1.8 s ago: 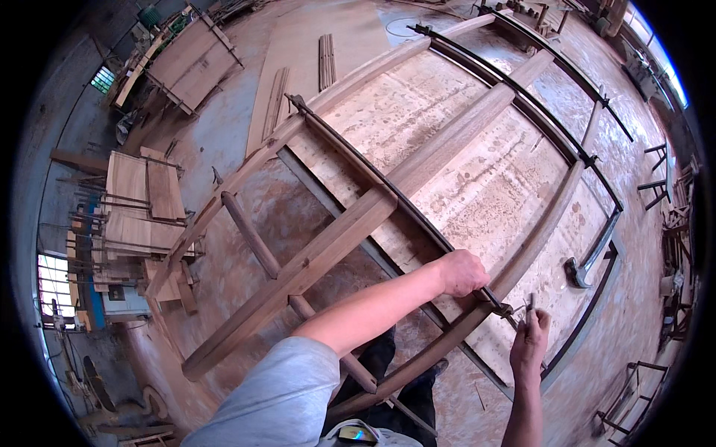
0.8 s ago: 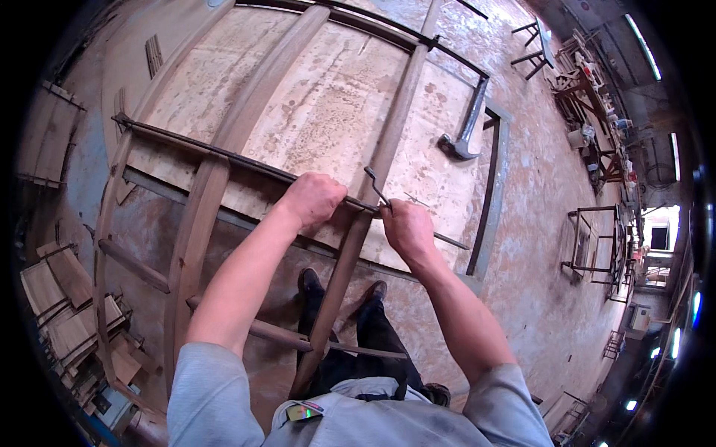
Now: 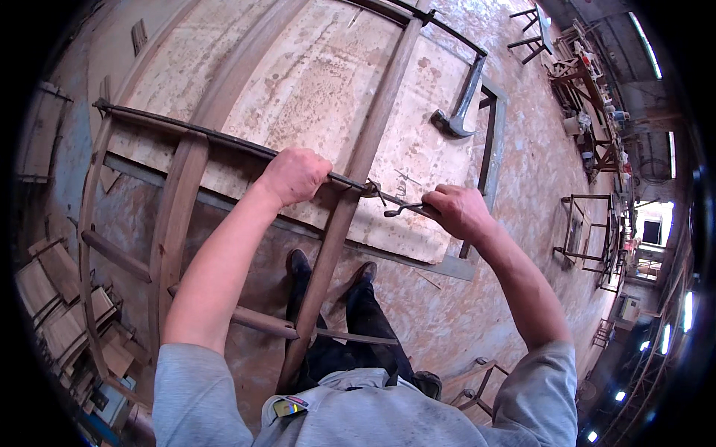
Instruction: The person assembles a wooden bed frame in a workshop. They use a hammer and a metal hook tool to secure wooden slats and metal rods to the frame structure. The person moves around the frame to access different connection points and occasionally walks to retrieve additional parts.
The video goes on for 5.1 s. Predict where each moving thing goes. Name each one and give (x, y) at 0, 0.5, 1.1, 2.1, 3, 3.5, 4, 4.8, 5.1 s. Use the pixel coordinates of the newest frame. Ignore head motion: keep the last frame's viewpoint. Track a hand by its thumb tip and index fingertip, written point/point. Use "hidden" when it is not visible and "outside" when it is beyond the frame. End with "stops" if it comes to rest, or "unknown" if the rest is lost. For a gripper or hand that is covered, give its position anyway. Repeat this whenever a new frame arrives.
metal ring wrench: (423, 206) (410, 203) (397, 221) (410, 182) (412, 214) (399, 204) (441, 283) (493, 370) (504, 370)
left hand: (323, 180)/(317, 175) (325, 181)/(318, 177) (326, 181)/(320, 176) (328, 182)/(320, 177) (336, 181)/(328, 180) (332, 181)/(323, 178) (323, 181)/(318, 169) (476, 294)/(476, 287) (446, 291)/(440, 283)
right hand: (427, 209)/(432, 204) (411, 207)/(418, 209) (393, 226)/(395, 232) (413, 189)/(418, 188) (413, 220)/(408, 227) (403, 201)/(402, 215) (434, 280)/(436, 295) (497, 363)/(488, 369) (507, 367)/(502, 370)

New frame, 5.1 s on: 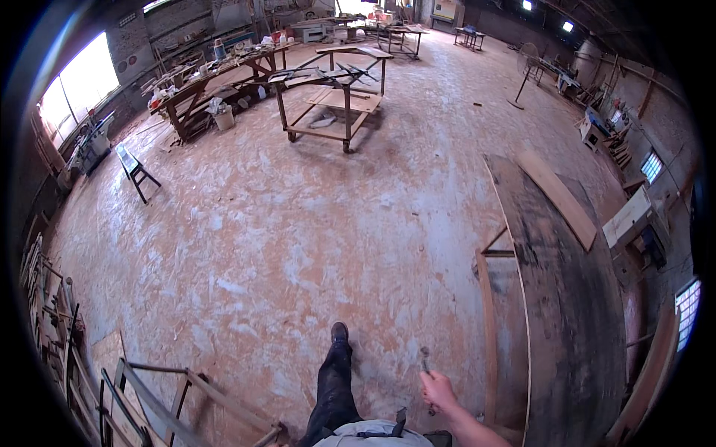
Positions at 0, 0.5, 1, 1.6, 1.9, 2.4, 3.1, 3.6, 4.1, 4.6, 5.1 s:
metal ring wrench: (427, 378) (459, 280) (455, 158) (473, 140) (478, 134) (478, 98) (480, 79) (479, 69) (478, 62) (473, 55) (468, 49)
left hand: (289, 442)/(287, 439) (286, 244)/(283, 248) (342, 203)/(337, 210) (413, 101)/(410, 105) (407, 102)/(402, 105) (420, 87)/(417, 90) (433, 76)/(431, 77) (441, 52)/(440, 54) (444, 59)/(443, 60) (442, 43)/(440, 44) (441, 50)/(440, 51)
right hand: (423, 374)/(424, 383) (454, 273)/(454, 279) (456, 157)/(457, 164) (465, 151)/(463, 154) (475, 133)/(474, 135) (476, 99)/(476, 99) (480, 79)/(479, 79) (474, 73)/(474, 73) (478, 62)/(478, 62) (471, 61)/(471, 61) (467, 49)/(467, 49)

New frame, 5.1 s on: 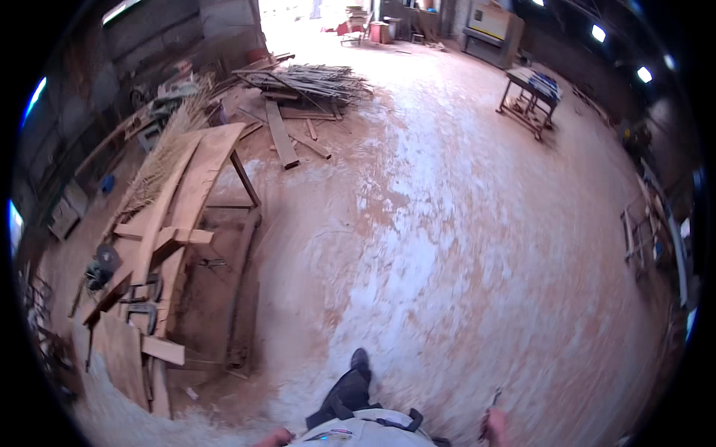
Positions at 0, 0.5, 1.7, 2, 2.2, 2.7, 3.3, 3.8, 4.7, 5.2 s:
metal ring wrench: (490, 415) hidden (448, 111) (420, 85) (408, 83) (358, 81) (341, 87) (342, 75) (370, 78) (370, 75)
long flat steel bar clamp: hidden hidden hidden hidden hidden (326, 78) (326, 78) (325, 72) (370, 73) (391, 85)
left hand: (297, 432)/(290, 437) (341, 220)/(338, 226) (374, 120)/(372, 125) (379, 111)/(380, 115) (365, 89)/(364, 93) (376, 83)/(377, 88) (382, 84)/(385, 87) (374, 84)/(373, 88) (374, 69)/(373, 71) (409, 81)/(408, 82)
right hand: (487, 415)/(485, 421) (475, 301)/(476, 304) (444, 110)/(445, 113) (416, 84)/(418, 88) (403, 83)/(407, 86) (357, 82)/(359, 84) (340, 86)/(342, 88) (340, 75)/(343, 77) (360, 76)/(362, 80) (363, 75)/(366, 75)

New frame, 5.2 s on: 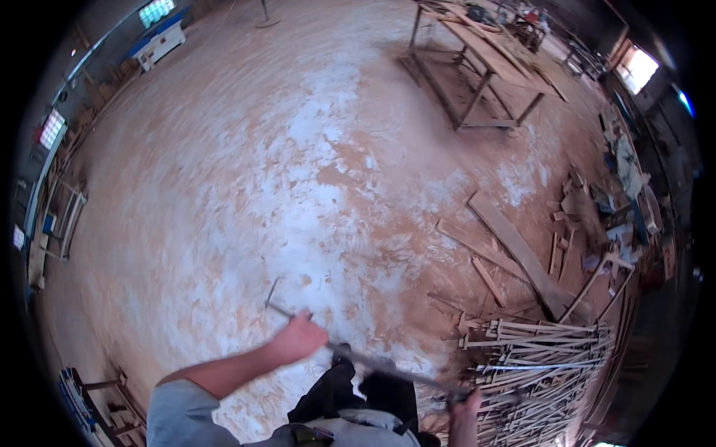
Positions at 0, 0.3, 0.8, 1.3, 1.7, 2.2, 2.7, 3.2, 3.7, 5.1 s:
metal ring wrench: (460, 398) (466, 263) (329, 83) (344, 15) outside outside outside outside outside outside
long flat steel bar clamp: (386, 369) (418, 259) (303, 66) (297, 28) (321, 1) outside outside outside outside outside
left hand: (323, 349)/(326, 346) (319, 256)/(328, 225) (267, 110)/(266, 117) (280, 50)/(280, 54) (308, 14)/(307, 16) outside outside outside outside outside
right hand: (479, 386)/(470, 385) (484, 243)/(471, 248) (321, 81)/(324, 92) (344, 13)/(341, 16) outside outside outside outside outside outside

